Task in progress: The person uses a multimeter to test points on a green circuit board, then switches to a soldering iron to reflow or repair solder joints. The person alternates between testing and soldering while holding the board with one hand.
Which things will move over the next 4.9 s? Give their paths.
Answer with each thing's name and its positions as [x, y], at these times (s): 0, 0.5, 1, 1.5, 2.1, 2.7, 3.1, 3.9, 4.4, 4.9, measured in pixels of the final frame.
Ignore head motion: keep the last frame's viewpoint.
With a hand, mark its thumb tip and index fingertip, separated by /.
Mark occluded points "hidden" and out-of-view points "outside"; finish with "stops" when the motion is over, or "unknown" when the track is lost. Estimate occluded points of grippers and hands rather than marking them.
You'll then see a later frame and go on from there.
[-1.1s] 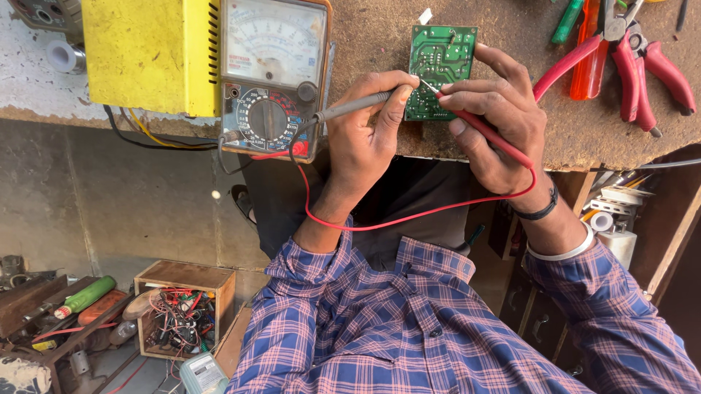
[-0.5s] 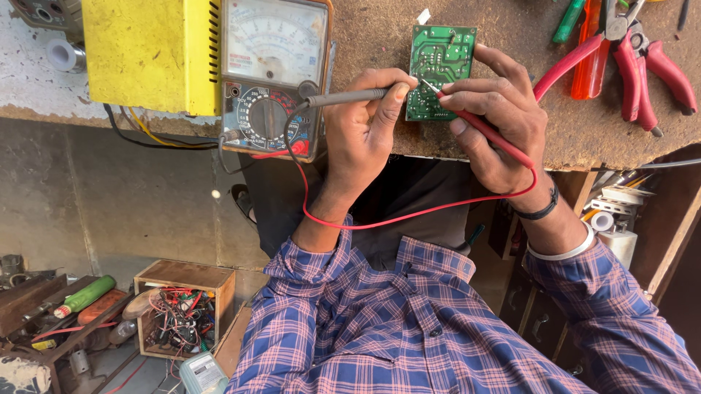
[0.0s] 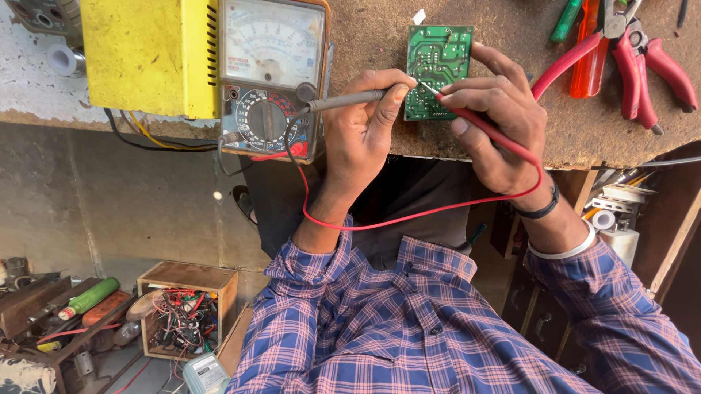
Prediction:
red multimeter probe: [487, 129] [490, 131] [486, 132] [490, 135] [489, 135] [491, 129] [490, 130] [503, 131] [505, 134] [517, 146]
grey multimeter probe: [353, 98] [354, 101] [355, 99] [355, 100] [357, 99] [357, 101] [358, 100] [355, 103] [357, 101] [340, 108]
green circuit board: [438, 72] [437, 73] [438, 72] [437, 70] [437, 69] [439, 70] [438, 69] [445, 74] [444, 75] [462, 75]
right hand: [454, 122]/[448, 103] [459, 125]/[452, 109] [458, 124]/[451, 110] [460, 133]/[451, 117] [459, 128]/[451, 113] [459, 121]/[456, 102] [459, 119]/[456, 102] [480, 124]/[469, 106] [477, 125]/[468, 106] [479, 134]/[476, 110]

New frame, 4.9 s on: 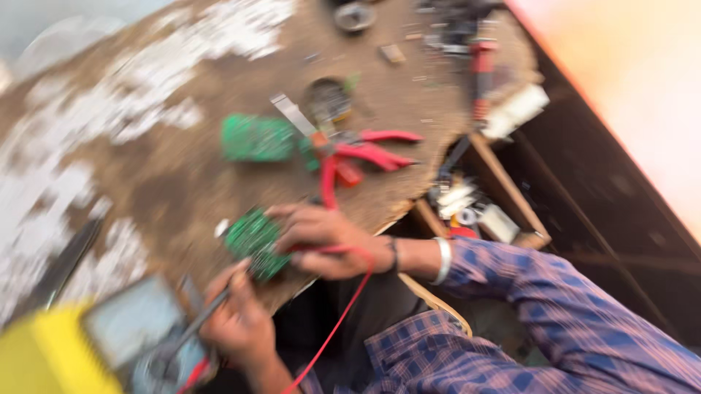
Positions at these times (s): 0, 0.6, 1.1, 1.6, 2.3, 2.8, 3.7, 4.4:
red multimeter probe: [326, 250] [316, 252] [314, 254] [315, 252] [325, 248] [318, 246] [309, 246] [316, 240]
grey multimeter probe: [208, 312] [211, 296] [214, 292] [210, 290] [216, 286] [209, 296] [213, 299] [214, 300]
green circuit board: [259, 243] [263, 238] [263, 237] [263, 235] [268, 229] [253, 232] [251, 237] [252, 240]
left hand: [237, 272]/[241, 265] [230, 271]/[233, 266] [220, 272]/[234, 267] [217, 275]/[229, 265] [231, 265]/[239, 257] [235, 259]/[241, 249] [234, 264]/[236, 258] [235, 265]/[238, 259]
right hand: [299, 261]/[284, 252] [295, 260]/[283, 253] [293, 263]/[282, 253] [292, 261]/[281, 251] [298, 260]/[289, 244] [289, 251]/[277, 240] [284, 250]/[278, 243] [289, 239]/[284, 233]

